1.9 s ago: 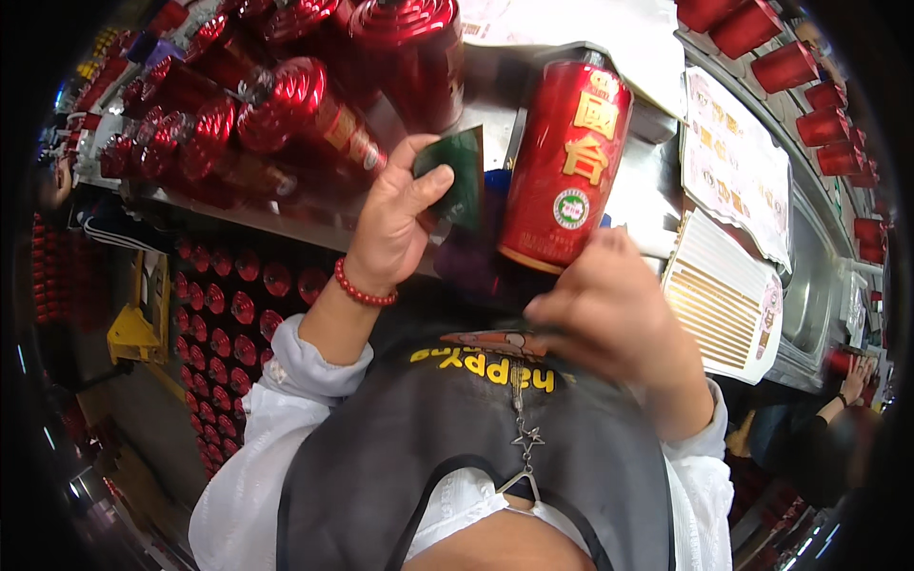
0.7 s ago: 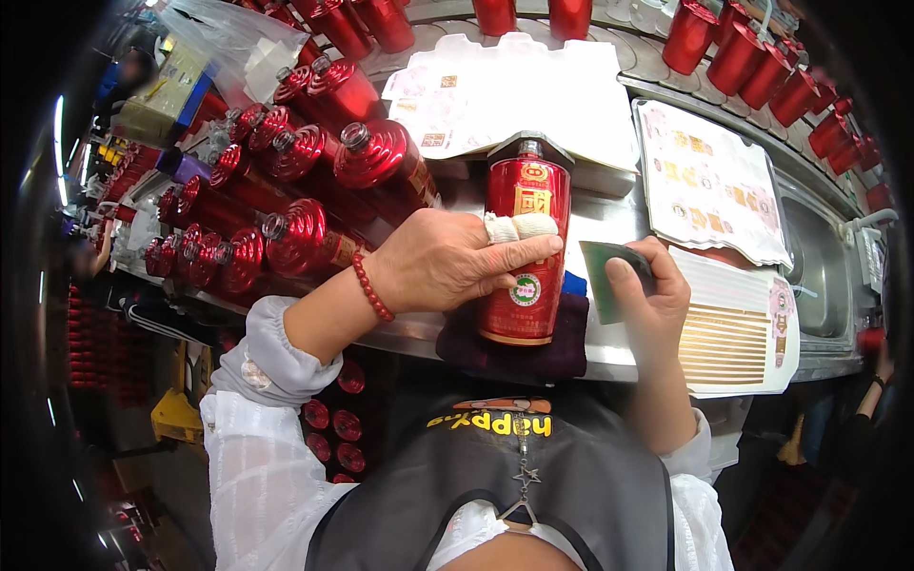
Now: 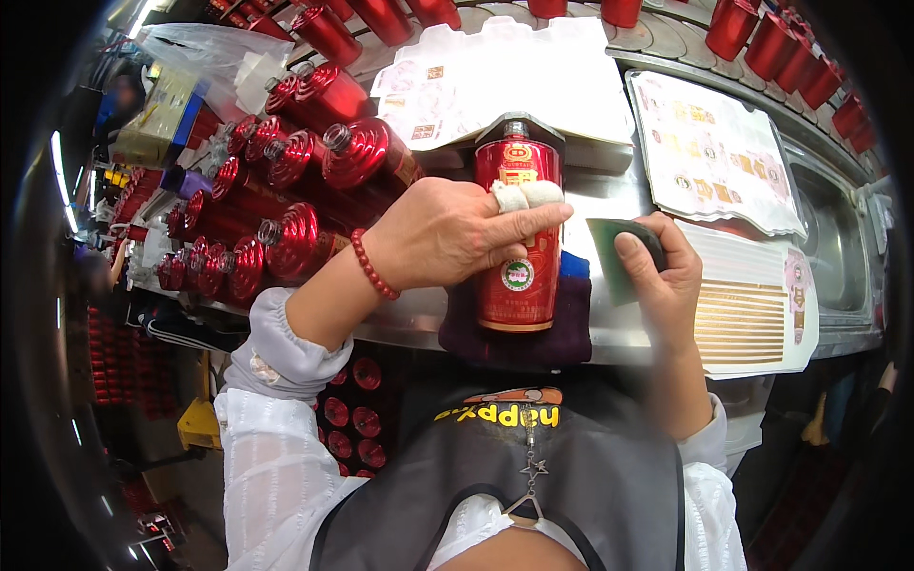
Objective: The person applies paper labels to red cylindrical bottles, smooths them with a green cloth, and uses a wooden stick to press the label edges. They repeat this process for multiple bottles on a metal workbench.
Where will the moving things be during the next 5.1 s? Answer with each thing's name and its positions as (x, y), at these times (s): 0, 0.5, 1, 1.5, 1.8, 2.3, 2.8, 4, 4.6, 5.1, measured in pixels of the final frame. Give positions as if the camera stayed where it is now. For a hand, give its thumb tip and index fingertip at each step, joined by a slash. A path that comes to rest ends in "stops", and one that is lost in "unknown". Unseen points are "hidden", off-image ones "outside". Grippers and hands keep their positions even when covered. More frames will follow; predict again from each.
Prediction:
red bottle: (518, 231) (517, 231) (512, 231) (511, 231) (519, 226) (524, 230) (525, 225) (519, 230) (529, 226) (544, 243)
green scraper card: (623, 257) (610, 249) (540, 325) (559, 276) (524, 314) (551, 277) (541, 344) hidden (487, 210) (450, 177)
left hand: (518, 244)/(566, 202) (507, 294)/(559, 258) (506, 337)/(467, 244) (500, 322)/(463, 238) (511, 321)/(473, 230) (527, 321)/(475, 230) (515, 324)/(479, 233) (517, 205)/(544, 161) (507, 130)/(492, 120) (501, 96)/(508, 106)
right hand: (617, 238)/(621, 235) (607, 227)/(607, 225) (539, 316)/(544, 289) (566, 240)/(567, 244) (542, 294)/(546, 272) (542, 243)/(558, 246) (552, 331)/(545, 310) (536, 327)/(547, 252) (538, 315)/(576, 228) (561, 341)/(636, 279)

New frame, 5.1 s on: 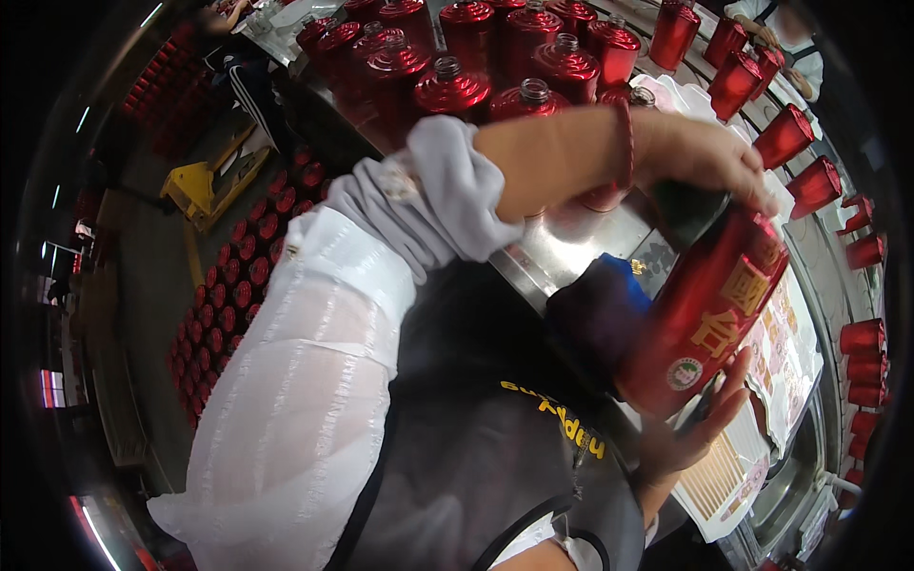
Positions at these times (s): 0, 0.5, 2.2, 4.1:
red bottle: (703, 307) (570, 14) hidden hidden
red bottle: hidden hidden (820, 243) (679, 280)
right hand: (642, 376)/(746, 377) (724, 148)/(790, 93) unknown

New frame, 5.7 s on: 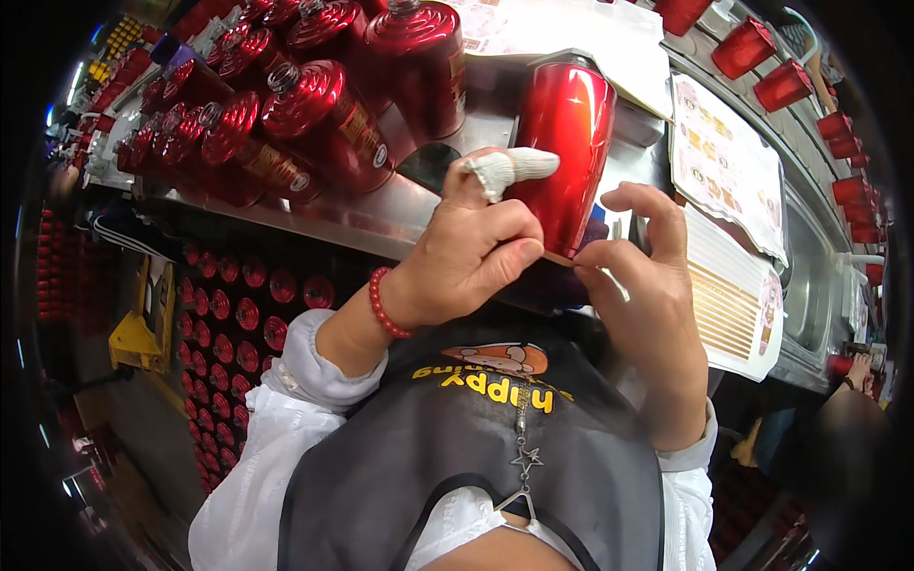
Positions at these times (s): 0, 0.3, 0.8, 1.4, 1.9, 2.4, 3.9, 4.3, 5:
thin gold strip: (558, 258) (545, 244) (545, 247) (548, 248) (545, 247) (544, 245) (571, 257) stops
left hand: (540, 262)/(539, 242) (518, 236)/(502, 232) (512, 233)/(498, 234) (515, 233)/(499, 234) (513, 236)/(496, 232) (513, 228)/(492, 209) (508, 265)/(524, 276) (508, 259)/(530, 273) (514, 260)/(531, 275)
right hand: (589, 273)/(594, 261) (571, 251)/(583, 247) (571, 257)/(585, 253) (573, 255)/(590, 255) (571, 256)/(591, 254) (569, 252)/(593, 254) (597, 273)/(610, 277) (592, 267)/(605, 277) (591, 266)/(605, 275)

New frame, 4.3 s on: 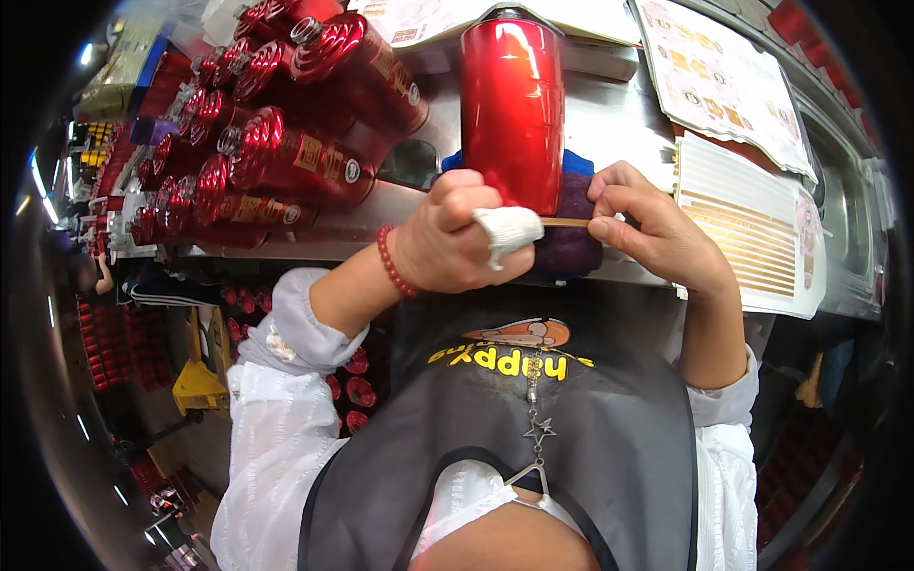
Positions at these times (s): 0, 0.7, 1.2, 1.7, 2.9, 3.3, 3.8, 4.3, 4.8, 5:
thin gold strip: (564, 223) (572, 220) (560, 221) (551, 219) (555, 221) (568, 218) (542, 219) (527, 221) stops
left hand: (502, 238)/(522, 249) (509, 237)/(526, 250) (500, 238)/(516, 250) (492, 234)/(509, 251) (501, 239)/(517, 250) (520, 239)/(537, 237) (525, 208)/(562, 167) (517, 217)/(488, 131) stops
right hand: (589, 228)/(609, 235) (589, 227)/(610, 232) (588, 227)/(606, 232) (584, 225)/(602, 228) (581, 227)/(597, 228) (578, 226)/(591, 223) (584, 225)/(592, 216) (578, 261)/(544, 223) (576, 258)/(534, 224) (575, 257)/(532, 222)

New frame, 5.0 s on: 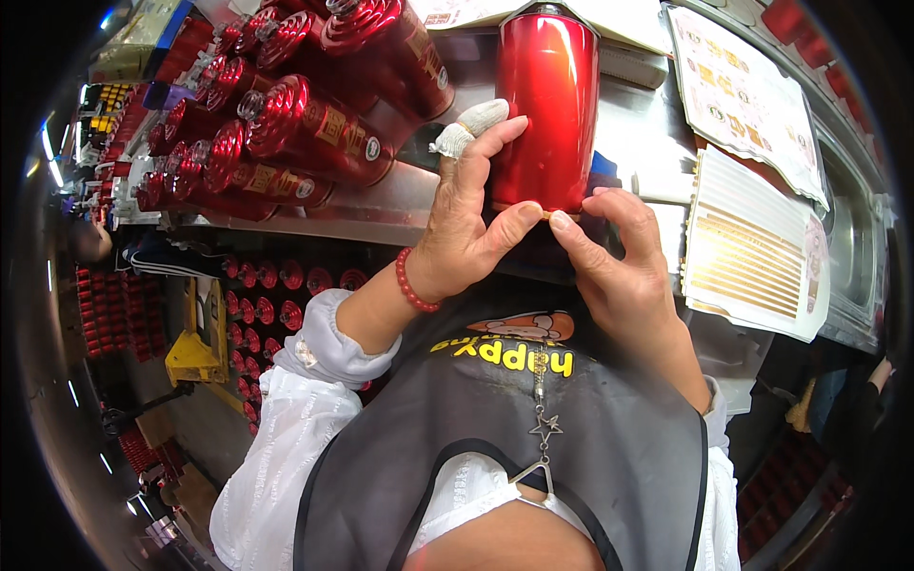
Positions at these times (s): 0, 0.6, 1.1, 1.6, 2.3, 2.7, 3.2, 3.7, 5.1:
red bottle: (546, 113) (545, 115) (546, 113) (543, 112) (546, 115) (543, 113) (545, 113) (550, 107) (512, 80)
thin gold strip: (547, 216) (545, 217) (552, 216) (545, 215) (537, 214) (554, 217) (548, 214) hidden (501, 192)
left hand: (544, 213)/(520, 122) (532, 206)/(505, 116) (545, 206)/(512, 115) (530, 245)/(561, 233) (507, 200)/(488, 136) (510, 253)/(533, 243) (507, 229)/(526, 220) (548, 243)/(577, 251) (475, 217)/(485, 188)
right hand: (590, 256)/(554, 217) (591, 258)/(566, 211) (590, 256)/(564, 212) (590, 259)/(566, 211) (596, 259)/(581, 204) (590, 258)/(575, 203) (590, 258)/(556, 220) (640, 237)/(641, 191) outside

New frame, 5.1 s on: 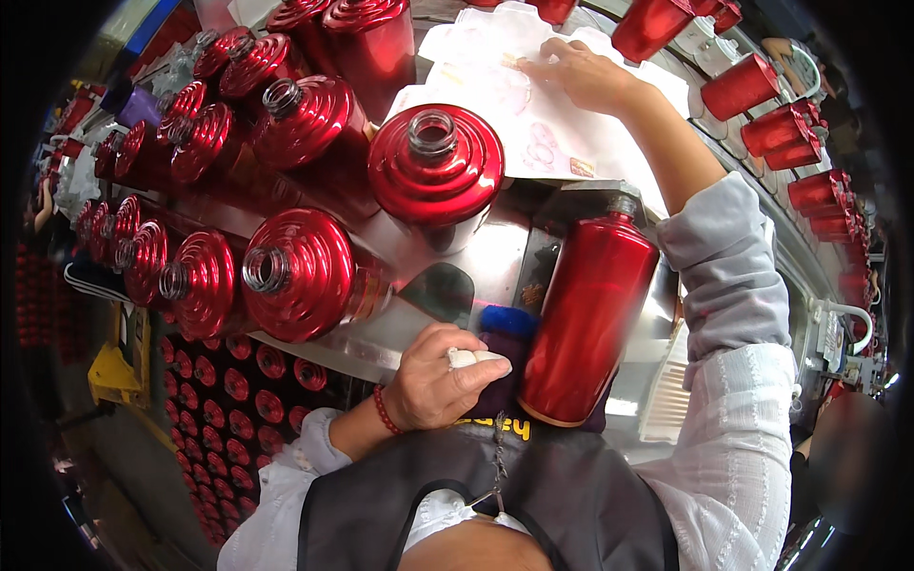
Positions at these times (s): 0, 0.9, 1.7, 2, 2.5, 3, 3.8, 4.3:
red bottle: (588, 314) (588, 314) (603, 333) (596, 347) (598, 349) (605, 354) (608, 354) (608, 361)
thin gold strip: (548, 418) (548, 418) (564, 423) (561, 430) (565, 432) (570, 436) (571, 435) (575, 450)
translucent decal label: (526, 66) (669, 109) (706, 229) (715, 353) (692, 419) (680, 443) (638, 429) (597, 329)
left hand: (482, 374)/(506, 364) (471, 361)/(489, 349) (515, 383)/(530, 303) (536, 381)/(540, 295) (550, 385)/(546, 288) (550, 391)/(550, 294) (542, 402)/(543, 290) (577, 360)/(599, 295)
right hand: (564, 73)/(518, 65) (656, 86)/(664, 107) (747, 193)/(759, 195) (779, 340)/(791, 347) (757, 416)/(765, 428) (745, 435)/(749, 449) (714, 400)/(721, 405) (642, 288)/(649, 255)

